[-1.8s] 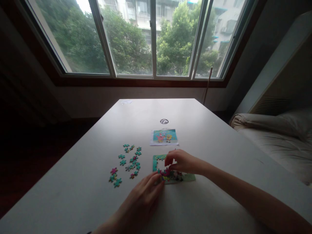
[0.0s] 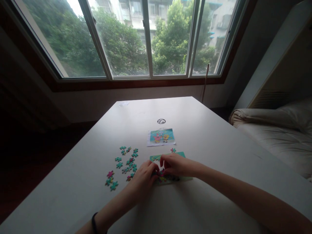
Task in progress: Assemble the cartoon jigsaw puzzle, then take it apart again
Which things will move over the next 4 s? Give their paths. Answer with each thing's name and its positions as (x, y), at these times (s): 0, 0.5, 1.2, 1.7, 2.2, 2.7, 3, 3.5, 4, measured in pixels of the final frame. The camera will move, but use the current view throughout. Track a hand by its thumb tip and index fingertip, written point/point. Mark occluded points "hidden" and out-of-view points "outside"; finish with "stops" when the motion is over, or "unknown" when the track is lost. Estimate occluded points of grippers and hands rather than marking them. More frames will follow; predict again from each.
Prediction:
pink and teal puzzle piece: (160, 172) (160, 173) (161, 173) (160, 173) (160, 174) (160, 173) (158, 173) (154, 166) (155, 172)
left hand: (155, 176)/(158, 176) (156, 176)/(160, 175) (156, 174)/(159, 174) (156, 174)/(160, 175) (156, 175)/(158, 175) (157, 176)/(159, 175) (156, 175)/(158, 175) (153, 165)/(153, 167) (153, 174)/(157, 168)

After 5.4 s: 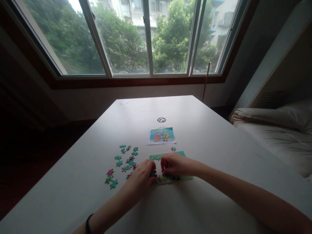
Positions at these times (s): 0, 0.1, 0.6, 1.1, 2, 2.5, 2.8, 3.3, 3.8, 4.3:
pink and teal puzzle piece: (155, 172) (154, 173) (142, 169) (134, 167) stops
teal patterned puzzle piece: (128, 176) (128, 176) (128, 176) (128, 176) (129, 175) (144, 171) (150, 161) (151, 160) (154, 165) (160, 166)
left hand: (151, 177)/(154, 174) (151, 177)/(153, 175) (145, 164)/(146, 166) (127, 169)/(128, 169) (128, 178)/(130, 177) (142, 174)/(142, 172) (155, 164)/(150, 164) (152, 159)/(150, 163) (155, 162)/(153, 167) (157, 166)/(158, 169)
right hand: (165, 175)/(163, 171) (164, 175)/(163, 171) (164, 173)/(164, 170) (163, 164)/(164, 163) (172, 140)/(172, 141) (171, 142)/(171, 144) (171, 143)/(170, 144) (171, 143)/(170, 144) (167, 145)/(166, 147) (159, 163)/(162, 162)

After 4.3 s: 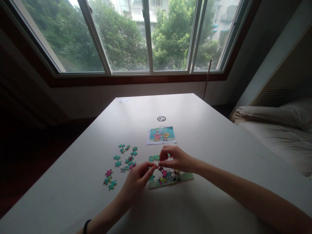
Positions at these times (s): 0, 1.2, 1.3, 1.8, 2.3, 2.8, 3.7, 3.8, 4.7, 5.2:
teal patterned puzzle piece: (160, 168) (167, 166) stops
left hand: (157, 167)/(158, 170) (160, 189)/(168, 178) (160, 189)/(168, 177) (160, 188)/(167, 177) (159, 188)/(167, 177) (123, 155)/(128, 153) (102, 174)/(106, 169) (101, 173)/(107, 167) (121, 158)/(123, 158) (125, 161)/(125, 162)
right hand: (159, 164)/(162, 163) (168, 169)/(168, 163) (167, 168)/(167, 161) (171, 141)/(179, 147) (171, 142)/(179, 147) (171, 142)/(178, 148) stops

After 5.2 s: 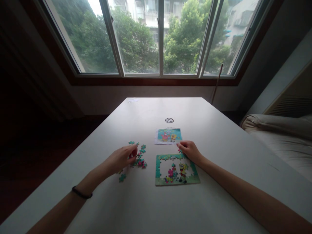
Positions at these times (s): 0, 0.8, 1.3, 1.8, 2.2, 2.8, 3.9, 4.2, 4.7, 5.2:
teal multicolored puzzle piece: (139, 155) (152, 165) (153, 167) (150, 172) (149, 168) stops
teal puzzle piece: (142, 151) (142, 151) (142, 151) (142, 151) (143, 151) (143, 151) (145, 157) stops
teal green puzzle piece: (143, 146) (143, 146) (143, 146) (143, 146) (143, 146) (143, 146) (143, 150) (143, 150) (142, 153) (145, 154)
left hand: (135, 157)/(135, 157) (150, 159)/(155, 161) (153, 163)/(156, 165) (150, 165)/(153, 163) (139, 155)/(145, 152) (142, 164)/(146, 163) (140, 153)/(140, 154) (141, 153)/(146, 144) (139, 154)/(145, 146) (146, 153)/(145, 154)

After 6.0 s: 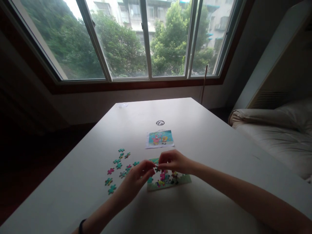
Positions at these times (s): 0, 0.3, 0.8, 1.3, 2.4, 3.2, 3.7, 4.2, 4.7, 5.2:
teal green puzzle piece: (157, 168) (174, 158) (184, 160) (183, 158) (185, 160) (183, 159) (182, 165) (181, 170) stops
left hand: (155, 171)/(156, 170) (166, 186)/(171, 189) (171, 187)/(179, 187) (172, 188)/(178, 188) (173, 189)/(178, 190) (174, 194)/(181, 195) (175, 195)/(182, 197) (178, 194)/(184, 195) stops
right hand: (158, 167)/(160, 168) (173, 158)/(176, 158) (183, 158)/(184, 158) (183, 158)/(182, 156) (183, 156)/(184, 155) (183, 158)/(181, 157) (181, 163)/(180, 162) (181, 170)/(179, 168) stops

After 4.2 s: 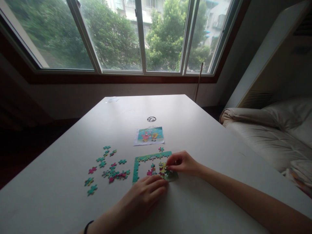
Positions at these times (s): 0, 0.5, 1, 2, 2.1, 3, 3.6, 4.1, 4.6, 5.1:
teal green puzzle piece: (167, 169) (166, 170) (166, 169) (169, 169) (169, 168) (170, 162) (170, 157) (169, 163) (170, 169) (170, 171)
right hand: (168, 169)/(166, 167) (167, 170)/(165, 169) (167, 170)/(165, 167) (170, 167)/(169, 164) (169, 168)/(169, 165) (171, 160)/(171, 158) (171, 158)/(170, 156) (169, 162)/(171, 160) (170, 167)/(172, 165) (171, 171)/(173, 168)

